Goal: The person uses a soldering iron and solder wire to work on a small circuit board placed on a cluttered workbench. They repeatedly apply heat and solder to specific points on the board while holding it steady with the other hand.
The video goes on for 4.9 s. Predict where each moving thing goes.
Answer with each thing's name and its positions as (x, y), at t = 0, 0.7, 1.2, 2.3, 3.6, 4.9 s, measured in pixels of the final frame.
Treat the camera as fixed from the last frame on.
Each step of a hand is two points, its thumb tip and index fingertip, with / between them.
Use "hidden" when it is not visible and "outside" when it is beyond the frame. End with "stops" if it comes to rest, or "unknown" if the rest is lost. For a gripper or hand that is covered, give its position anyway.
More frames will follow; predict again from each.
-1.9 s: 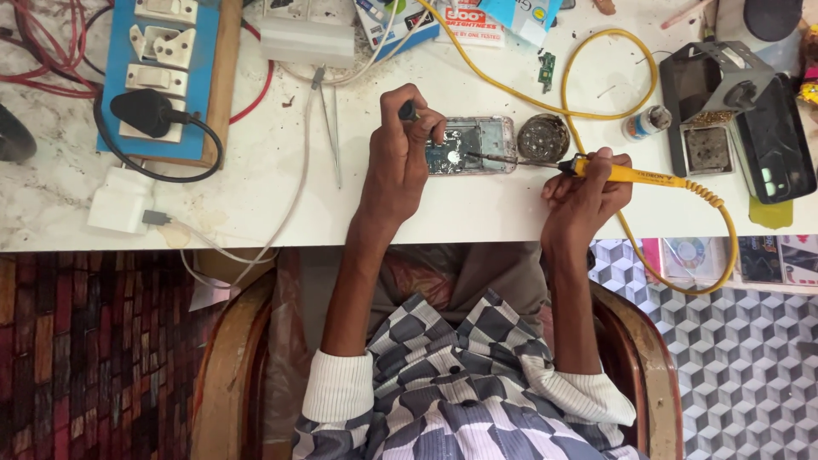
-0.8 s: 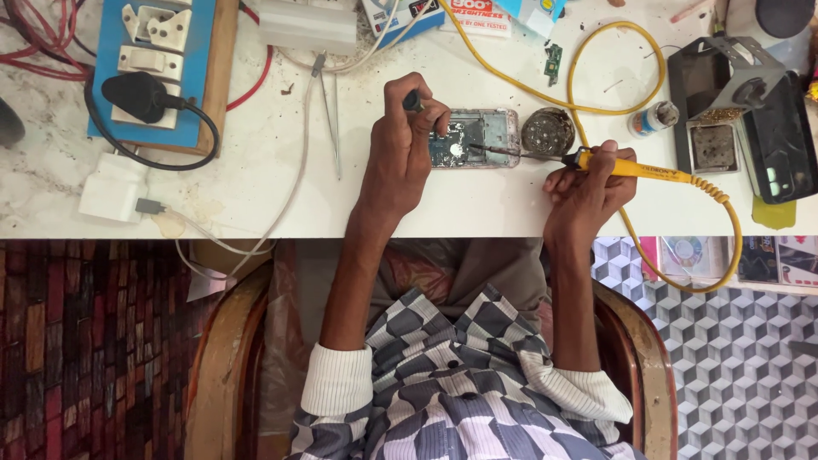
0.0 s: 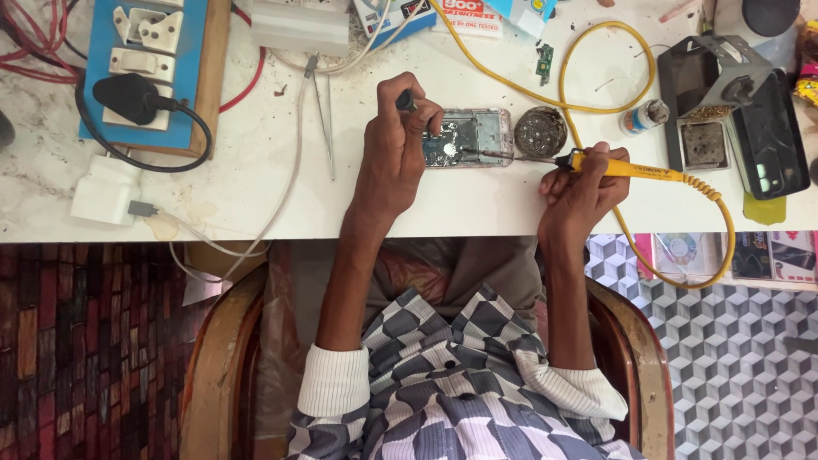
yellow soldering iron: (603, 166) (600, 166) (598, 164) (591, 166) (598, 158) (569, 171)
right hand: (605, 145)/(593, 171) (601, 142)/(589, 172) (601, 142)/(588, 168) (588, 142)/(582, 158) (606, 144)/(590, 140) (569, 148)/(560, 155)

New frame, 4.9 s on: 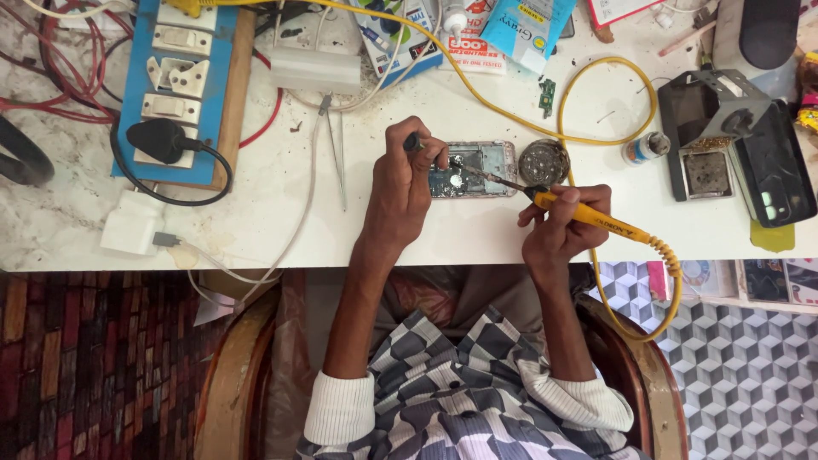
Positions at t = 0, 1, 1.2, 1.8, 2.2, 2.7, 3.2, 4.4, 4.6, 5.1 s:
yellow soldering iron: (571, 210) (573, 202) (574, 201) (586, 199) (583, 192) (589, 194) (589, 190) (585, 193) stops
right hand: (571, 189)/(563, 193) (574, 183)/(561, 190) (575, 178)/(563, 189) (589, 179)/(573, 188) stops

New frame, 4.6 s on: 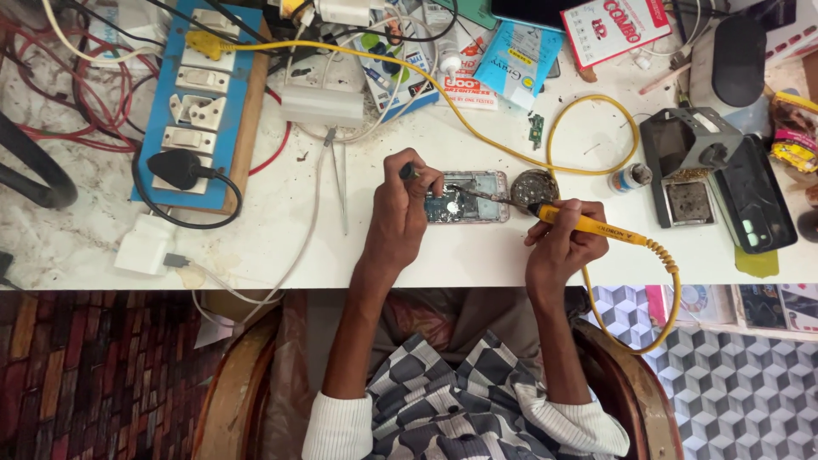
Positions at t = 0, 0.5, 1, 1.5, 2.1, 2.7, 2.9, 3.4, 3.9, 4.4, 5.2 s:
right hand: (575, 202)/(559, 211) (574, 204)/(555, 211) (572, 199)/(555, 206) (568, 200)/(553, 206) (574, 202)/(558, 209) (568, 203)/(553, 208) (572, 203)/(556, 208) (578, 204)/(562, 212) (579, 204)/(561, 209) (585, 219)/(575, 216) (590, 205)/(578, 210)

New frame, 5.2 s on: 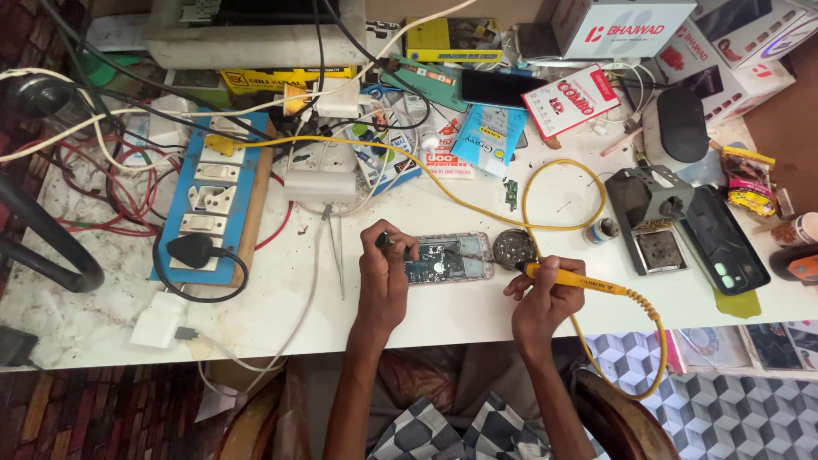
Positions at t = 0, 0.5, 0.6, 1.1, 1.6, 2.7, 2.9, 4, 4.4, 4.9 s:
yellow soldering iron: (557, 276) (553, 270) (550, 268) (553, 272) (554, 276) (549, 270) (549, 271) (544, 278) stops
right hand: (553, 258)/(545, 263) (547, 255)/(535, 260) (542, 252)/(530, 259) (546, 255)/(535, 262) (547, 257)/(537, 267) (545, 253)/(531, 262) (544, 251)/(532, 262) (537, 257)/(530, 269) stops

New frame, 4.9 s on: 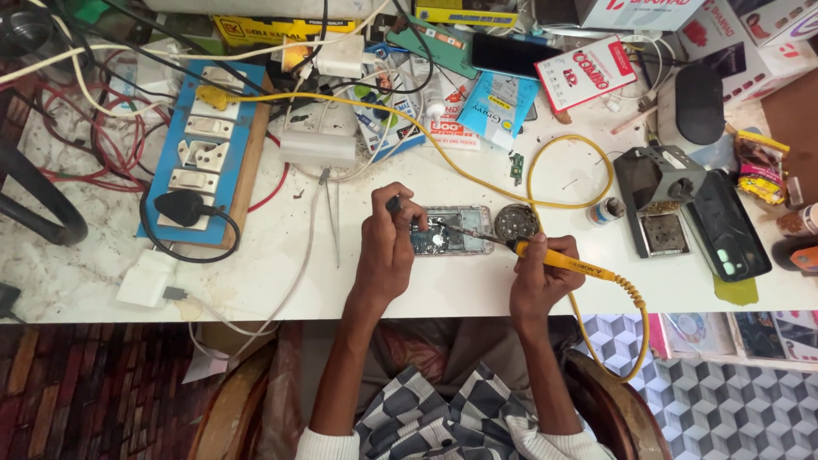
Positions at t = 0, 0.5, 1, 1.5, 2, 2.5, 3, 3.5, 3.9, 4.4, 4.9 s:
small dark-handled screwdriver: (395, 206) (402, 196) (411, 202) (408, 209) (409, 215) (405, 213) (402, 212) (396, 206) stops
left hand: (407, 203)/(408, 194) (414, 197)/(417, 183) (424, 204)/(426, 191) (422, 209)/(420, 189) (422, 214)/(422, 192) (420, 212)/(418, 190) (418, 211)/(415, 187) stops

